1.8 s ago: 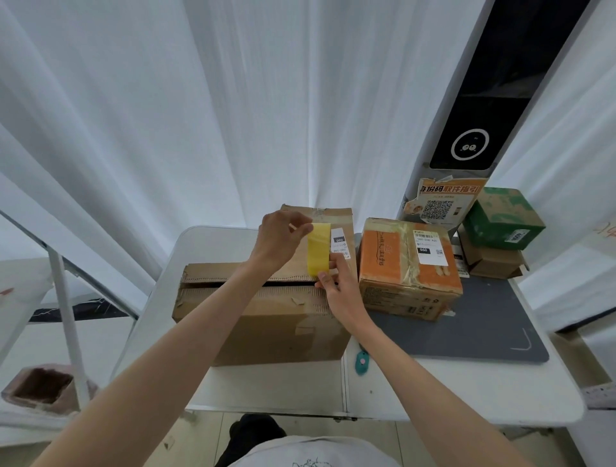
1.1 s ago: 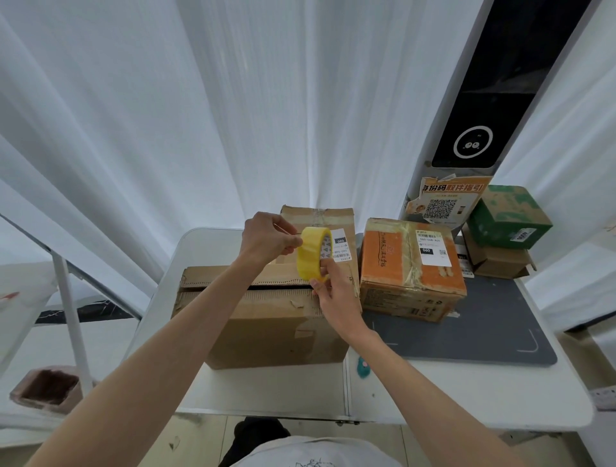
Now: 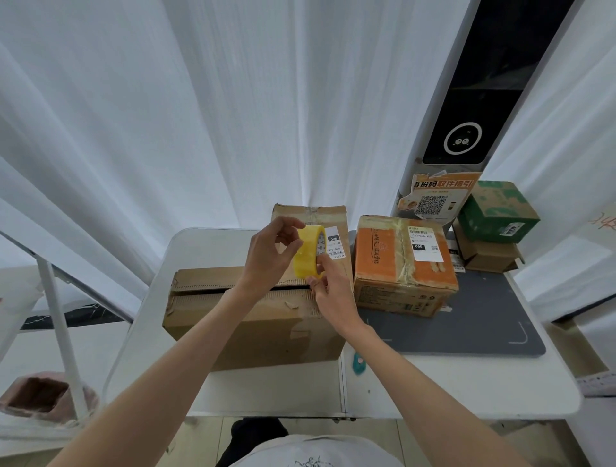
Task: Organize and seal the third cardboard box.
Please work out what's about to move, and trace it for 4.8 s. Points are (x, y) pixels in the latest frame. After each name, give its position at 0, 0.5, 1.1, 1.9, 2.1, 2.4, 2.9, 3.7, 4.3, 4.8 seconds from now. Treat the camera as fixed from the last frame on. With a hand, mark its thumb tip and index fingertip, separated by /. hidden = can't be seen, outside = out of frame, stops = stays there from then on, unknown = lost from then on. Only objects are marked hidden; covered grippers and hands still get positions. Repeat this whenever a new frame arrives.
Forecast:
yellow tape roll: (309, 251) (308, 253) (294, 255) (276, 261) (272, 260) (263, 254) (232, 252) (227, 260) (214, 279) (205, 285)
left hand: (298, 242)/(301, 228) (305, 234)/(300, 236) (270, 225)/(266, 226) (248, 250)/(246, 251) (251, 256)/(246, 255) (233, 236)/(231, 236) (209, 241)/(207, 239) (182, 234)/(177, 239) (150, 277)/(151, 282) (162, 298)/(161, 303)
right hand: (311, 276)/(308, 265) (309, 276)/(307, 265) (287, 281)/(306, 261) (284, 280)/(286, 261) (282, 281)/(282, 262) (272, 278)/(273, 259) (244, 279)/(242, 258) (234, 270)/(241, 259) (223, 287)/(234, 275) (214, 291)/(224, 278)

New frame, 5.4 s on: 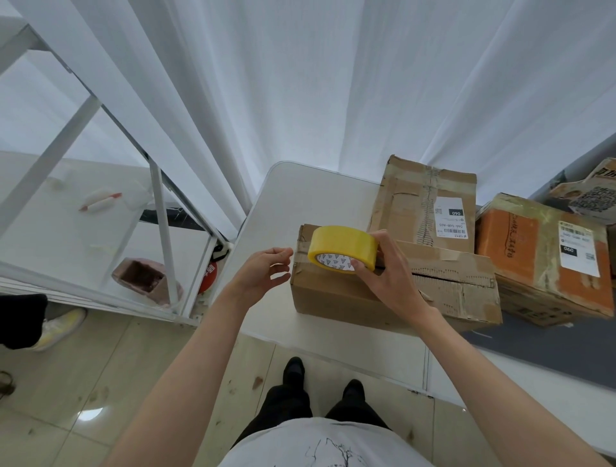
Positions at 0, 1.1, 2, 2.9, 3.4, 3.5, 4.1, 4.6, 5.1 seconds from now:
yellow tape roll: (342, 249) (340, 248) (348, 247) (392, 258) (390, 258) (391, 258) (432, 259) (419, 265) (426, 263)
left hand: (292, 252)/(294, 256) (299, 251)/(301, 259) (302, 221)/(317, 228) (333, 233)/(315, 208) (334, 230)/(334, 216) (333, 230)/(334, 215) (337, 232)/(332, 213) (351, 240)/(332, 211) (360, 239)/(351, 209)
right hand: (352, 257)/(362, 245) (347, 259)/(359, 246) (362, 257)/(370, 246) (406, 257)/(415, 249) (392, 266)/(411, 246) (388, 268)/(410, 248) (460, 266)/(452, 241) (429, 269)/(425, 246) (432, 270)/(443, 241)

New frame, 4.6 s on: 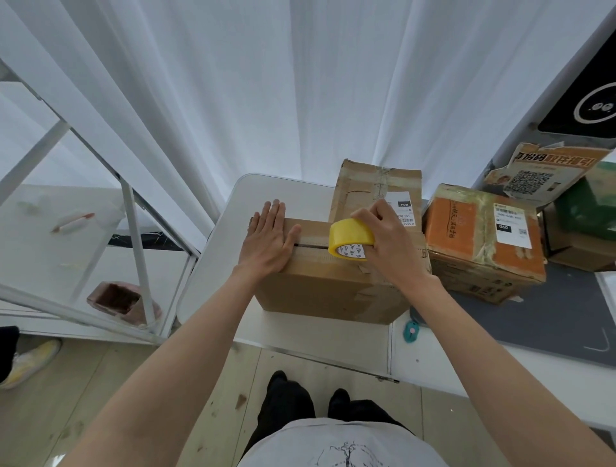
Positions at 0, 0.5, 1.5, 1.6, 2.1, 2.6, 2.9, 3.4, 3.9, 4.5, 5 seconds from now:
yellow tape roll: (351, 239) (356, 235) (373, 235) (393, 237) (409, 240) (412, 234) (411, 245) (407, 260) (400, 256) (400, 250) (413, 252)
left hand: (295, 225)/(279, 202) (304, 224)/(295, 199) (322, 230)/(297, 205) (326, 232)/(298, 205) (334, 237)/(299, 203) (339, 234)/(331, 209) (336, 234)/(332, 215) (333, 236)/(333, 228) (342, 242)/(333, 224) (367, 249)/(359, 224) (365, 247)/(357, 219)
right hand: (363, 242)/(353, 219) (363, 242)/(366, 213) (397, 232)/(390, 215) (417, 233)/(410, 215) (430, 238)/(428, 219) (410, 238)/(422, 227) (413, 246)/(423, 234) (421, 264)/(428, 256) (422, 265)/(419, 248) (406, 254)/(419, 245) (433, 257)/(433, 239)

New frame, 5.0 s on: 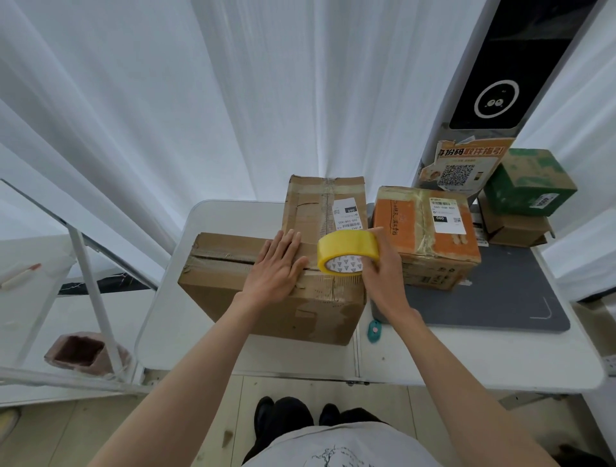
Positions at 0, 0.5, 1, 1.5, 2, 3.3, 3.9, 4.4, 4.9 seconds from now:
yellow tape roll: (347, 252) (358, 257) (365, 257) (381, 262) (378, 264) (397, 260) (402, 278) (393, 282) (390, 282)
left hand: (304, 255)/(297, 230) (309, 259)/(294, 228) (323, 259)/(317, 232) (328, 260)/(317, 232) (330, 264)/(317, 234) (345, 254)/(342, 242) (353, 262)/(344, 241) stops
right hand: (366, 254)/(363, 238) (380, 257)/(373, 238) (375, 259)/(385, 242) (397, 261)/(399, 249) (396, 262)/(395, 252) (388, 266)/(396, 256) (388, 287)/(392, 279) (372, 290)/(372, 280) (372, 332)/(373, 322)

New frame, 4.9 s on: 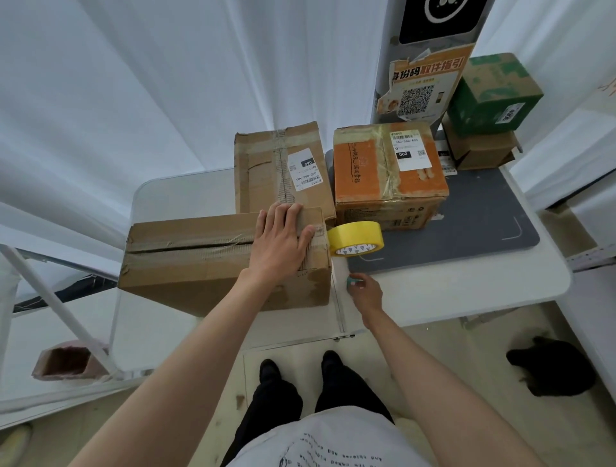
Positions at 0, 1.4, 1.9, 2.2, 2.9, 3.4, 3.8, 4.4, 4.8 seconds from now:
small teal box cutter: (353, 281) (356, 281) (370, 247) (364, 249) (342, 238) (340, 234) (340, 231) (351, 268) (370, 251)
left hand: (310, 224)/(299, 204) (312, 223)/(301, 205) (342, 206)/(340, 206) (364, 223)/(362, 224) (359, 218)/(363, 229) (363, 219)/(362, 230) (366, 221)/(360, 230) (367, 225)/(364, 228) (367, 221)/(359, 232)
right hand: (350, 287)/(350, 277) (356, 275)/(350, 267) (371, 241)/(369, 233) (364, 243)/(358, 235) (337, 235)/(352, 221) (335, 230)/(353, 211) (333, 228)/(351, 211) (344, 265)/(354, 257) (349, 235)/(356, 242)

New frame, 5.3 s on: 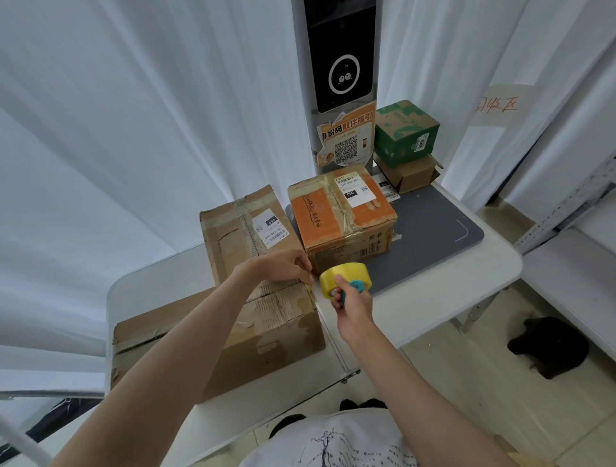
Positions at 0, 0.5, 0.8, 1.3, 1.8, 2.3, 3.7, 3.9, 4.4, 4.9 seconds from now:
yellow tape roll: (345, 279) (355, 274) (361, 267) (355, 269) (345, 274) (334, 281) (332, 284) (338, 293) (333, 296) (341, 296)
small teal box cutter: (352, 290) (365, 289) (366, 287) (359, 289) (352, 298) (362, 278) (349, 280) (355, 284) stops
left hand: (310, 279)/(310, 271) (311, 277)/(312, 270) (330, 249)/(324, 256) (331, 261)/(328, 260) (317, 260)/(320, 266) (315, 251)/(320, 254) (306, 264)/(316, 266) (315, 263)/(321, 266) (312, 258)/(310, 257) (319, 262)/(318, 264)
right hand: (333, 279)/(342, 284) (348, 272)/(354, 279) (349, 268)/(353, 272) (343, 271)/(343, 267) (338, 278)/(337, 282) (336, 275)/(342, 265) (330, 278)/(340, 274) (334, 281)/(342, 286) (333, 299)/(337, 291) (338, 299)/(344, 299)

